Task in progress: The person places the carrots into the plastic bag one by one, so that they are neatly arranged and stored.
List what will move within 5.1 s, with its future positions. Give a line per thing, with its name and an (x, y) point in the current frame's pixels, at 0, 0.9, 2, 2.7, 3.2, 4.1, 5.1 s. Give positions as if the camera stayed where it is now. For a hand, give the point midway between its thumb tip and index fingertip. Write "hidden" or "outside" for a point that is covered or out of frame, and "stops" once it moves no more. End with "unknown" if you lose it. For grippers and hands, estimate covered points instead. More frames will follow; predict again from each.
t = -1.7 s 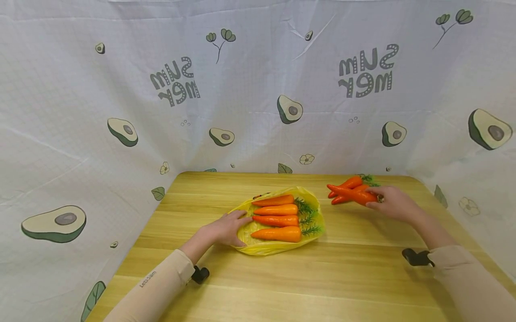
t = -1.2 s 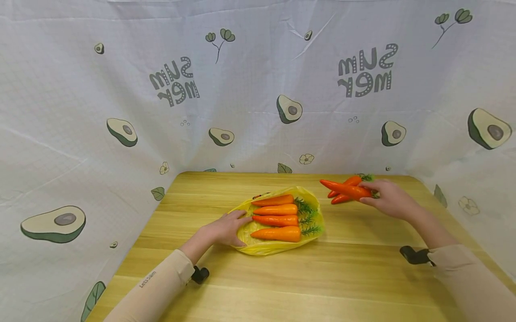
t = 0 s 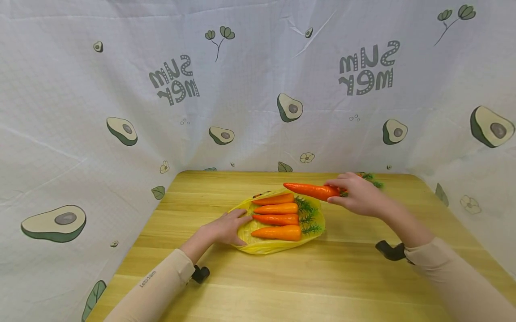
orange carrot: (313, 191) (281, 196) (269, 203) (274, 200) stops
right hand: (336, 195) (303, 199) (288, 205) (295, 198) (295, 196) (296, 195) (331, 183)

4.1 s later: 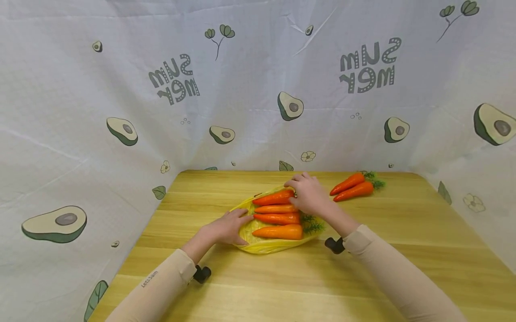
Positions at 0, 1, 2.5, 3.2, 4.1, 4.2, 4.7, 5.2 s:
right hand: (297, 194) (332, 182) (364, 191) (369, 191) (377, 192) (377, 193) (376, 195) (379, 198)

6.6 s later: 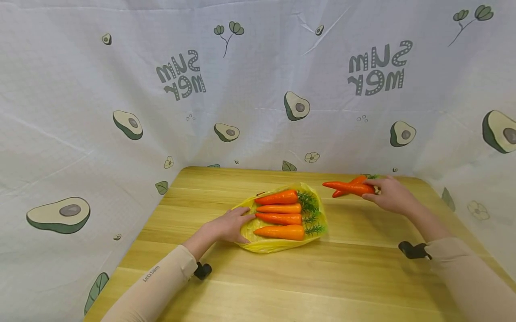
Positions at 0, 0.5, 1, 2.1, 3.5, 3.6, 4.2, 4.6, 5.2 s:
orange carrot: (351, 188) (343, 184) (332, 184) (299, 190) (282, 207) stops
right hand: (375, 191) (366, 189) (354, 189) (321, 194) (304, 209) (304, 210) (302, 211) (302, 210) (317, 195)

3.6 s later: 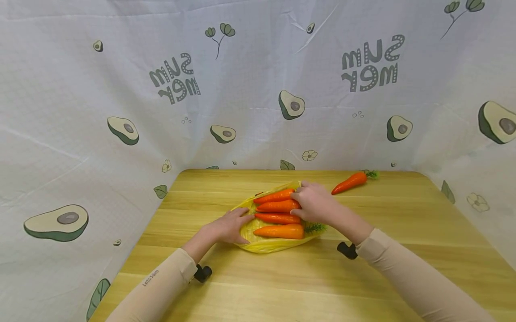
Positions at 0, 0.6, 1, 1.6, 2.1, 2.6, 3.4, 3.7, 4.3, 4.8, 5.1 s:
right hand: (301, 209) (300, 210) (300, 209) (314, 193) (335, 181) (347, 176) (360, 180) (365, 181) (370, 182) (374, 185) (374, 188)

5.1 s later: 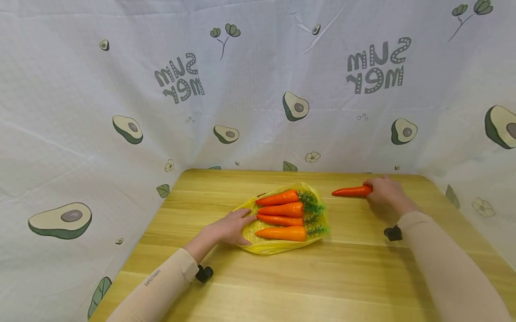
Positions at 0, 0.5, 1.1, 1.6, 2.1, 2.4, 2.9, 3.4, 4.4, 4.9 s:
orange carrot: (354, 191) (356, 192) (351, 189) (344, 186) (334, 181) (329, 181) (313, 184) (297, 194) (276, 218) (276, 221)
right hand: (378, 191) (380, 194) (377, 195) (373, 192) (366, 188) (361, 188) (349, 193) (332, 203) (306, 222) (302, 224)

